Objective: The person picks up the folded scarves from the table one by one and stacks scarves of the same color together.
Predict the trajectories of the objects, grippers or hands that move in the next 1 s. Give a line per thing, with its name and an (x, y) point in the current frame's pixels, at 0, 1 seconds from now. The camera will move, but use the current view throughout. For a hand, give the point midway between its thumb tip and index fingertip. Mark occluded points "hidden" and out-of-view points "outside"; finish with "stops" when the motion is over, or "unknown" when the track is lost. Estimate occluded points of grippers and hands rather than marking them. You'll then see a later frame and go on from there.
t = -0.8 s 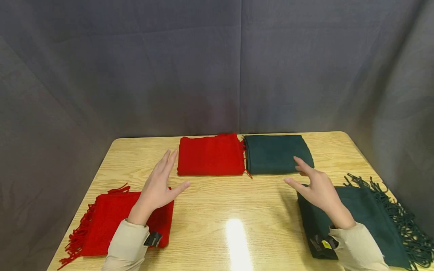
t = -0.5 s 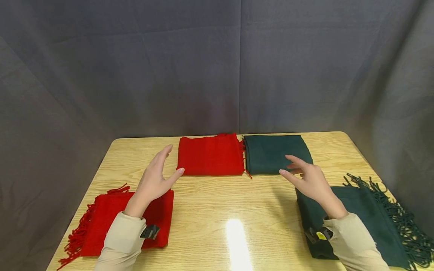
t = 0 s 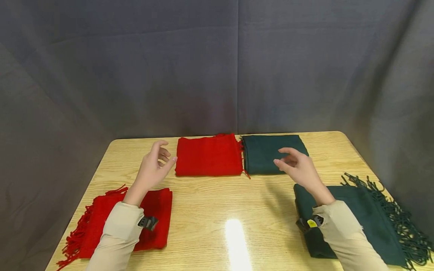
left hand: (176, 151) (178, 140)
right hand: (273, 154) (254, 145)

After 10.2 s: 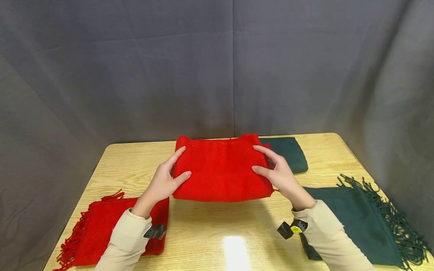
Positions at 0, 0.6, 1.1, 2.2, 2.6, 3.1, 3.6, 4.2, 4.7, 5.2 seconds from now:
folded red fringed scarf: (222, 170) (226, 176) (229, 183) (233, 203) (234, 212) (233, 216) (235, 218) stops
left hand: (191, 158) (194, 164) (195, 171) (202, 190) (203, 196) (204, 201) (207, 203) (203, 208) (202, 210) (197, 205)
right hand: (252, 156) (257, 163) (260, 168) (264, 188) (263, 196) (260, 201) (259, 203) (261, 211) (263, 213) (267, 207)

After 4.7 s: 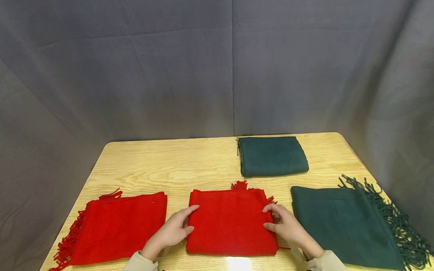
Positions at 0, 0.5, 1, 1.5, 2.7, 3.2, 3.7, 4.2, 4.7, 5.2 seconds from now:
left hand: (200, 211) (195, 205) (186, 199) (180, 198) (157, 197) (147, 199) (135, 201) (121, 204) (110, 206) (103, 202)
right hand: (261, 214) (266, 208) (264, 201) (258, 200) (228, 206) (210, 209) (197, 211) (187, 206) (176, 208) (169, 211)

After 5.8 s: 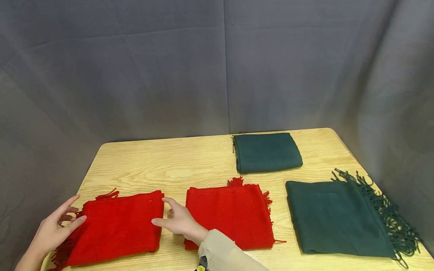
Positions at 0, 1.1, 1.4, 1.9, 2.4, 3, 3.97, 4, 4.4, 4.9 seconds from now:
folded red fringed scarf: (115, 227) (115, 227) (115, 227) (117, 227) (117, 226) (118, 227) (119, 221) (119, 221) (121, 217) (124, 213)
left hand: (92, 202) (92, 206) (95, 208) (100, 206) (102, 208) (109, 210) (107, 202) (106, 202) (106, 199) (108, 194)
right hand: (162, 205) (158, 202) (156, 201) (152, 204) (150, 205) (152, 211) (154, 202) (154, 201) (154, 196) (158, 192)

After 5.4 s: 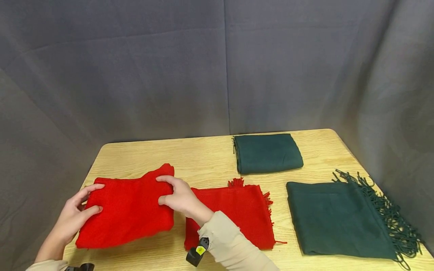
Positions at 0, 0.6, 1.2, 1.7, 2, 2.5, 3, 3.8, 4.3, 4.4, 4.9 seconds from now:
folded red fringed scarf: (129, 209) (136, 205) (144, 201) (152, 197) (158, 195) (165, 194) (173, 193) (185, 192) (196, 193) (198, 194) (211, 197)
left hand: (112, 191) (117, 189) (123, 185) (127, 182) (131, 180) (136, 180) (144, 178) (156, 176) (166, 177) (168, 178) (179, 181)
right hand: (162, 187) (168, 182) (176, 177) (183, 173) (189, 171) (198, 171) (206, 168) (222, 170) (231, 172) (232, 174) (243, 177)

